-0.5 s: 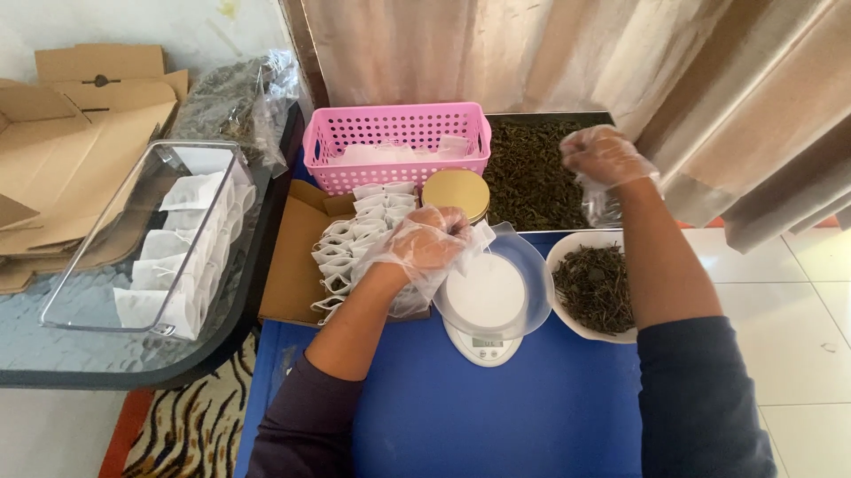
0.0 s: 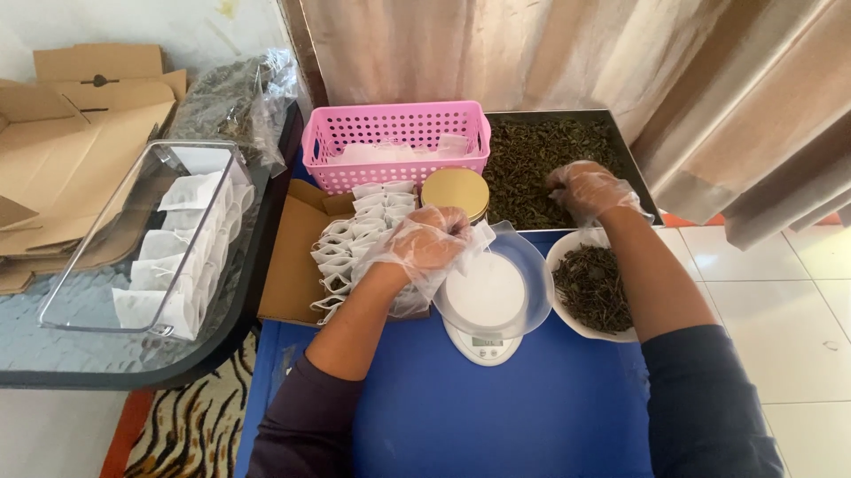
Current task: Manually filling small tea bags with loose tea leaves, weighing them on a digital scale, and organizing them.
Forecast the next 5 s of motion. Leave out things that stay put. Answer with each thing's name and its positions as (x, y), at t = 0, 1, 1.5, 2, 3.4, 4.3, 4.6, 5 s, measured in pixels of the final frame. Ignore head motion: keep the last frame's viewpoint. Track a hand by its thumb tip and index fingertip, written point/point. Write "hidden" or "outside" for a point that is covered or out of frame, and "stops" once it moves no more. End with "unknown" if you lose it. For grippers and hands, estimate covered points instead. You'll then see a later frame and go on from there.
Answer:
left hand: (466, 239)/(467, 241) (478, 249)/(475, 252) (477, 249)/(463, 250) (458, 243)/(456, 241) (471, 231)/(474, 231) (470, 246)/(474, 243) (455, 253)/(458, 253) (471, 245)/(475, 240)
right hand: (552, 203)/(550, 197) (503, 223)/(498, 220) (521, 218)/(506, 211) (533, 269)/(499, 216) (506, 236)/(499, 241) (546, 204)/(524, 196) (595, 171)/(604, 166) (557, 197)/(567, 189)

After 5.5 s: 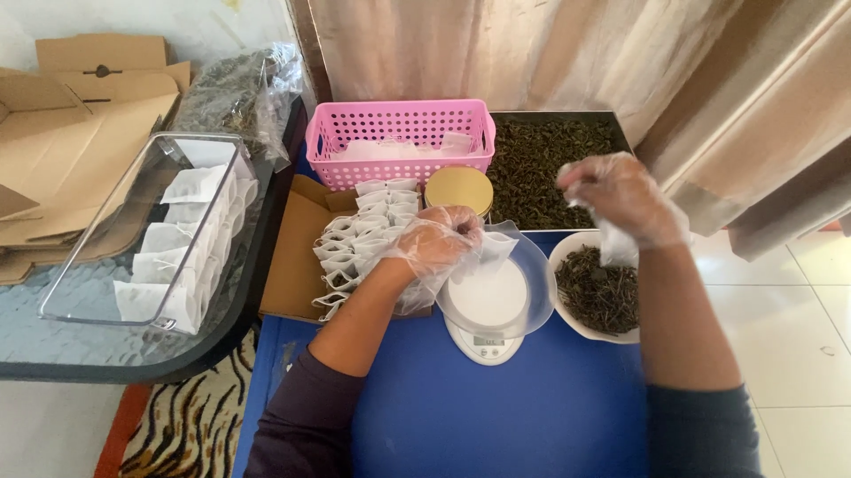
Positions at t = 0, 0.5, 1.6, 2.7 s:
right hand: (574, 190)/(557, 185) (514, 231)/(504, 233) (555, 191)/(557, 193) (511, 227)/(510, 234)

